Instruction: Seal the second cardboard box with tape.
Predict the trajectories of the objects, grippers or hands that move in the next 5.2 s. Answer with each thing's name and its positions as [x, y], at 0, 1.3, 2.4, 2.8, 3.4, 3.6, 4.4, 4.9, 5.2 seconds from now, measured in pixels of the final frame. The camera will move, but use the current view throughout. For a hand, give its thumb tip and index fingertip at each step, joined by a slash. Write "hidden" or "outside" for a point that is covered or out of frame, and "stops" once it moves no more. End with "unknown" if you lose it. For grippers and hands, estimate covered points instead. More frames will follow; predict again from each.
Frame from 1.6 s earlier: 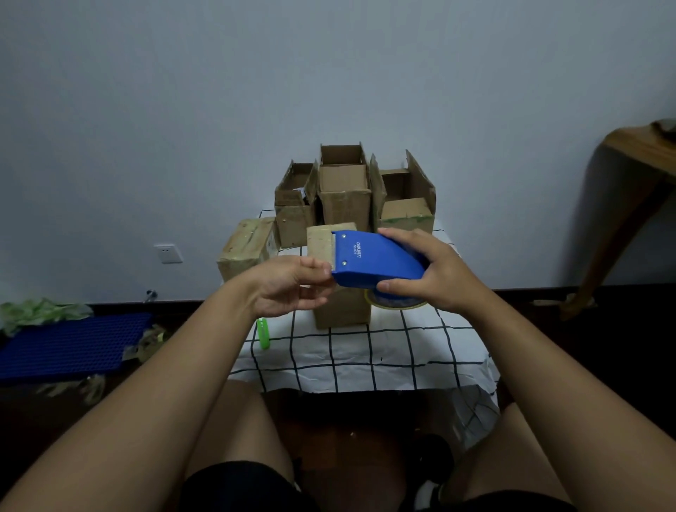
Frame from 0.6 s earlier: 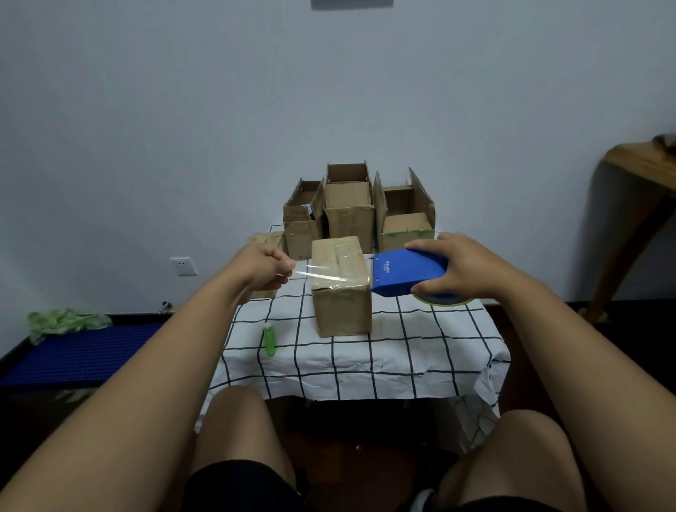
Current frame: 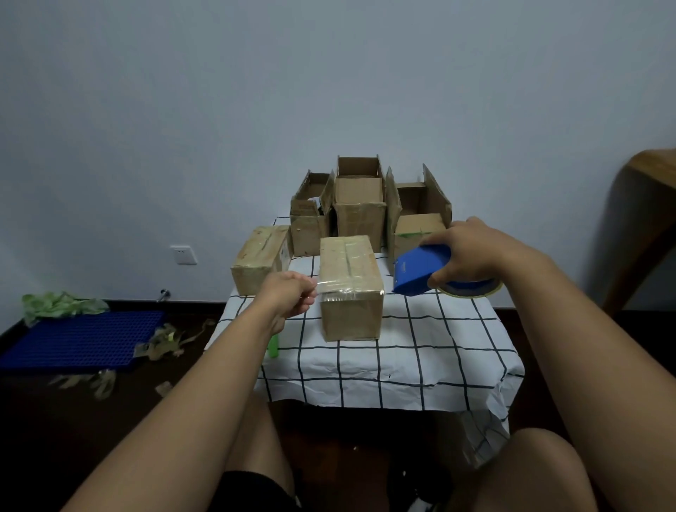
blue tape dispenser: [435, 270] [429, 277] [410, 281] [416, 276] [426, 268] [424, 269] [350, 238] stops
left hand: [310, 285]/[313, 286] [322, 284]/[309, 275] [373, 311]/[383, 280] [379, 311]/[388, 279] [374, 298]/[385, 284] [372, 303]/[384, 285] [333, 319]/[327, 282] [338, 321]/[316, 279] [331, 296]/[323, 289]
right hand: [424, 279]/[416, 240] [420, 288]/[408, 254] [418, 293]/[410, 264] [416, 286]/[420, 262] [416, 280]/[435, 246] [413, 281]/[435, 247] [341, 241]/[361, 213] [348, 240]/[365, 217] [348, 240]/[365, 216]

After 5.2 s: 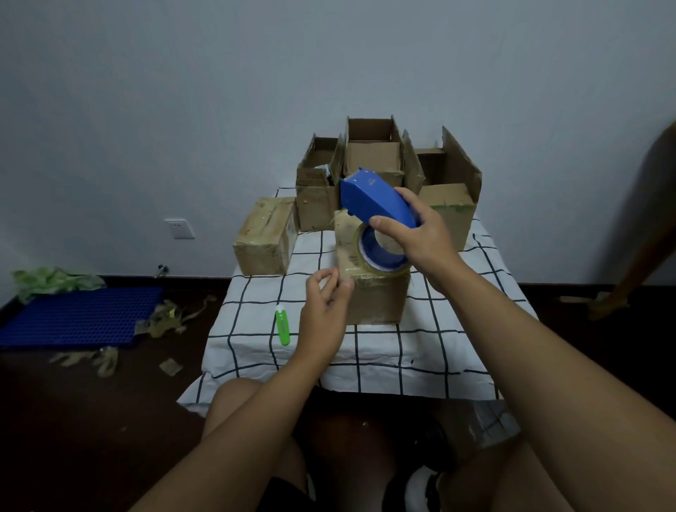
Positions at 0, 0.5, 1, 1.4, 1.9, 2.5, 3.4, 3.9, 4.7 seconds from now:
blue tape dispenser: [379, 215] [380, 213] [382, 214] [382, 214] [383, 213] [382, 212] [382, 212] [384, 210] [431, 209]
left hand: [350, 280]/[340, 270] [346, 282]/[342, 287] [353, 280]/[346, 267] [342, 282]/[345, 270] [339, 283]/[345, 272] [338, 283]/[344, 270] [352, 282]/[341, 281] [372, 285]/[356, 273] [392, 280]/[375, 254]
right hand: [372, 215]/[391, 186] [375, 216]/[394, 188] [377, 215]/[395, 187] [377, 215]/[393, 186] [377, 215]/[393, 187] [377, 216]/[394, 187] [378, 217]/[396, 188] [379, 216]/[396, 190] [426, 211]/[444, 187]

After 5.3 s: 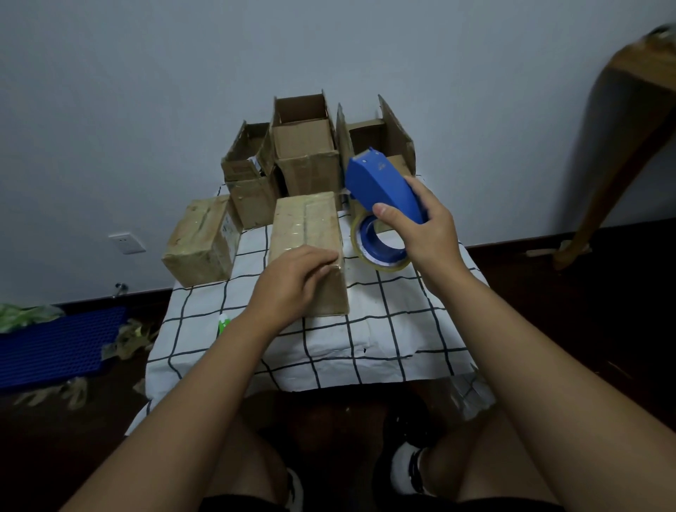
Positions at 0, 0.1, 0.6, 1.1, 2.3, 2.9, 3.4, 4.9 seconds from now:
blue tape dispenser: [383, 203] [384, 203] [380, 211] [386, 220] [387, 224] [392, 209] [379, 203] outside
small taped cardboard box: [308, 252] [308, 252] [308, 252] [308, 252] [308, 252] [308, 252] [314, 253] [95, 84]
left hand: [327, 266]/[337, 255] [329, 265]/[336, 255] [336, 268]/[334, 262] [342, 267]/[329, 268] [344, 269]/[348, 258] [319, 280]/[317, 239] [316, 262]/[286, 230] [67, 72]/[61, 69]
right hand: [377, 205]/[394, 179] [377, 206]/[394, 180] [371, 215]/[391, 188] [378, 221]/[400, 196] [382, 225]/[404, 199] [384, 209]/[407, 182] [370, 202]/[393, 175] outside

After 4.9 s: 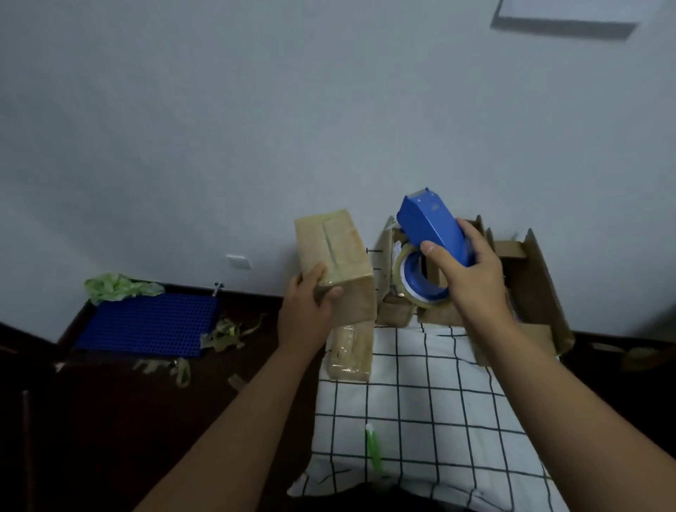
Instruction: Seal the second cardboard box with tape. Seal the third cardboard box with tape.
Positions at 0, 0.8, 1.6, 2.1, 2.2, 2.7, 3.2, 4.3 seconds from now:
blue tape dispenser: [431, 243] [421, 197] [408, 216] [408, 228] [410, 226] [461, 238] [479, 283] [513, 367]
small taped cardboard box: [336, 267] [354, 244] [362, 255] stops
long cardboard box with white label: [395, 280] [395, 280] [395, 280] [395, 280] [395, 280] [402, 263] [404, 288] [432, 355]
left hand: [337, 285]/[320, 262] [353, 247]/[342, 233] [355, 275]/[353, 259] [358, 276]/[365, 264] [360, 275]/[365, 263] [392, 303]/[397, 298] [411, 323]/[414, 319] [456, 381]/[444, 381]
right hand: [426, 243]/[453, 216] [416, 193]/[440, 186] [402, 214]/[428, 207] [402, 227]/[428, 219] [404, 228]/[429, 217] [453, 236]/[486, 231] [472, 284]/[499, 269] [510, 380]/[535, 346]

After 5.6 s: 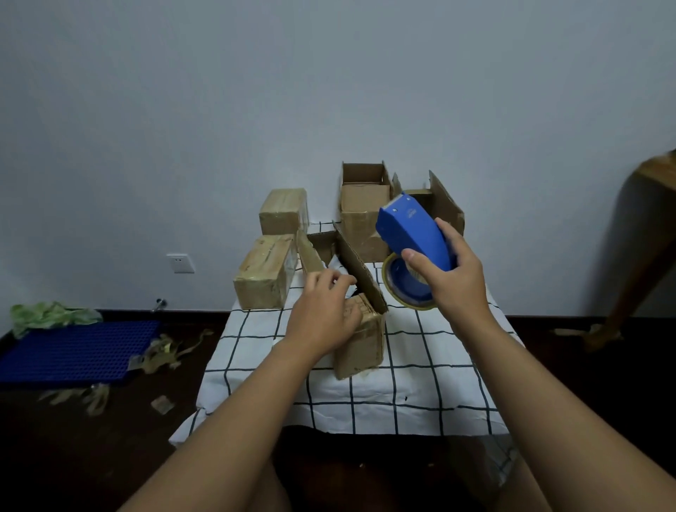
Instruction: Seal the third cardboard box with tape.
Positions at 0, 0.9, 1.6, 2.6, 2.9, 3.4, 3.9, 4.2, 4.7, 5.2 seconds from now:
blue tape dispenser: [413, 247] [446, 222] [417, 226] [421, 237] [412, 239] [367, 247] [367, 251] [360, 252] [371, 259] [391, 266]
long cardboard box with white label: [344, 301] [355, 299] [357, 304] [359, 308] [370, 311] [380, 317] stops
left hand: [357, 301]/[355, 277] [398, 294]/[394, 283] [329, 281]/[305, 263] [350, 301]/[338, 277] [349, 312]/[346, 280] [340, 302]/[339, 284] [331, 248]/[334, 264] [316, 250]/[320, 256] [315, 259]/[317, 264] [280, 275]/[283, 282]
right hand: [405, 252]/[434, 218] [439, 228]/[467, 198] [410, 233]/[440, 200] [415, 239]/[441, 211] [407, 243]/[431, 215] [361, 257]/[375, 219] [365, 259]/[368, 223] [359, 259]/[360, 222] [367, 266]/[363, 228] [384, 270]/[374, 240]

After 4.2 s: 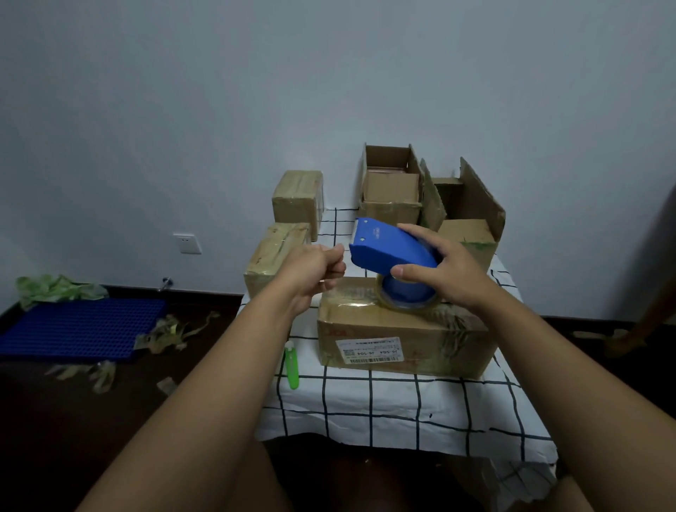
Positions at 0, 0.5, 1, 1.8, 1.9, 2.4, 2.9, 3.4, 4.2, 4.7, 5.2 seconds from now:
blue tape dispenser: [395, 259] [405, 265] [427, 273] [428, 280] [428, 280] [426, 281] [427, 283] [427, 283] [433, 278] [449, 284] [455, 280]
left hand: [340, 249]/[344, 256] [338, 259]/[340, 265] [297, 275]/[301, 284] [304, 290]/[310, 294] [305, 294]/[313, 297] [322, 302]/[330, 310] [322, 281]/[328, 290] [403, 340]/[361, 267] [412, 316]/[371, 263] [416, 318]/[382, 269] [426, 321]/[385, 267]
right hand: [393, 267]/[396, 222] [401, 274]/[397, 228] [419, 278]/[407, 241] [414, 283]/[402, 249] [414, 282]/[402, 248] [409, 286]/[406, 249] [413, 285]/[407, 249] [414, 287]/[407, 248] [421, 280]/[414, 243] [433, 284]/[426, 251] [441, 282]/[432, 250]

